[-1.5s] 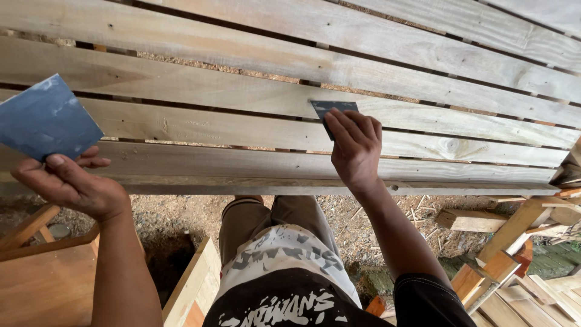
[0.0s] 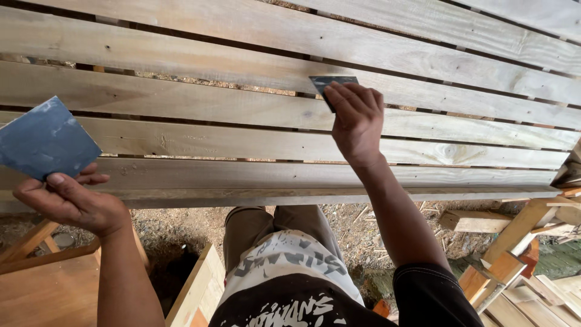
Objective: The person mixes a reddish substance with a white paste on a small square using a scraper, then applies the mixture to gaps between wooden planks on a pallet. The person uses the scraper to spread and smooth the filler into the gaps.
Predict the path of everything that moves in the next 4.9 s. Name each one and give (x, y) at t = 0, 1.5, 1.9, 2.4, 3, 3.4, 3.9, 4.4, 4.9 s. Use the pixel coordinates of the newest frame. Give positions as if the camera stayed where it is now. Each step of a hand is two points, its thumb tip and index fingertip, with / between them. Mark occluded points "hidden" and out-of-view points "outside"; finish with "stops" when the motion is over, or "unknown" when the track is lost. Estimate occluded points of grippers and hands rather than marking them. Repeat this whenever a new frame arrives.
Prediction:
dark blue flat scraper: (333, 89) (357, 22) (348, 5) (348, 3) outside outside outside outside outside
left hand: (53, 182)/(60, 177) (50, 176)/(59, 177) (51, 172)/(59, 173) (49, 173)/(58, 174) (50, 171)/(60, 177) (48, 169)/(58, 176) (51, 175)/(59, 177) (52, 174)/(58, 178) (54, 180)/(59, 184)
right hand: (334, 94)/(327, 89) (360, 29)/(353, 20) (346, 10)/(338, 3) (349, 9)/(337, 4) outside outside outside outside outside

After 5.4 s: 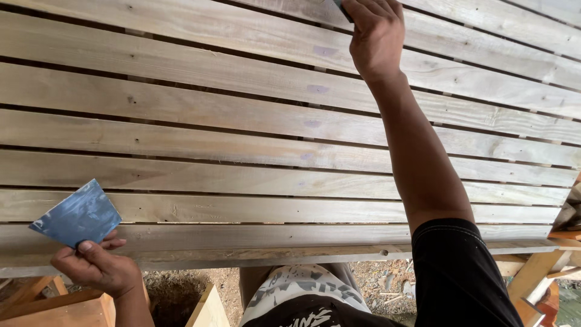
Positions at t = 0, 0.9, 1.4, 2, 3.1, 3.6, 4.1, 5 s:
blue square scraper smeared with paste: (78, 215) (77, 216) (80, 211) (83, 217) (77, 214) (72, 211) (243, 265) outside
dark blue flat scraper: (343, 7) (356, 21) (344, 94) (341, 102) (358, 165) (365, 200) (408, 279) outside
left hand: (82, 246)/(84, 247) (81, 247)/(85, 246) (81, 243)/(86, 244) (81, 245)/(86, 245) (79, 247)/(85, 244) (76, 247)/(80, 240) (231, 288)/(235, 277) outside
right hand: (359, 8)/(343, 6) (367, 31)/(358, 25) (352, 95)/(342, 97) (353, 101)/(341, 102) (375, 164)/(372, 156) (384, 199)/(384, 192) (419, 294)/(425, 286) outside

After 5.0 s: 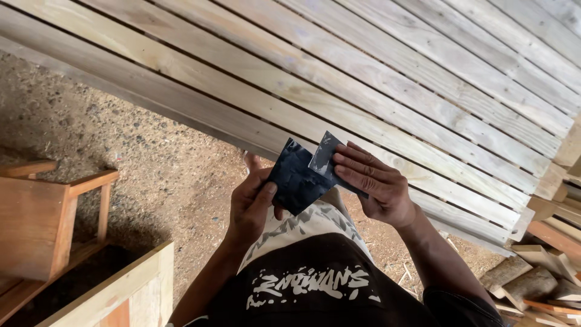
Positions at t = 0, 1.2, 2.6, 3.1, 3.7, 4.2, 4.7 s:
blue square scraper smeared with paste: (297, 177) (291, 183) (224, 100) (181, 77) stops
dark blue flat scraper: (332, 161) (339, 141) (398, 181) (359, 158) (279, 115) stops
left hand: (272, 184)/(286, 176) (267, 178)/(282, 166) (215, 115)/(215, 114) (179, 99)/(179, 97) (171, 96)/(173, 90) stops
right hand: (351, 177)/(335, 171) (364, 129)/(340, 122) (413, 184)/(406, 175) (372, 163)/(369, 153) (290, 122)/(282, 113) (278, 132)/(272, 120) (282, 129)/(275, 118)

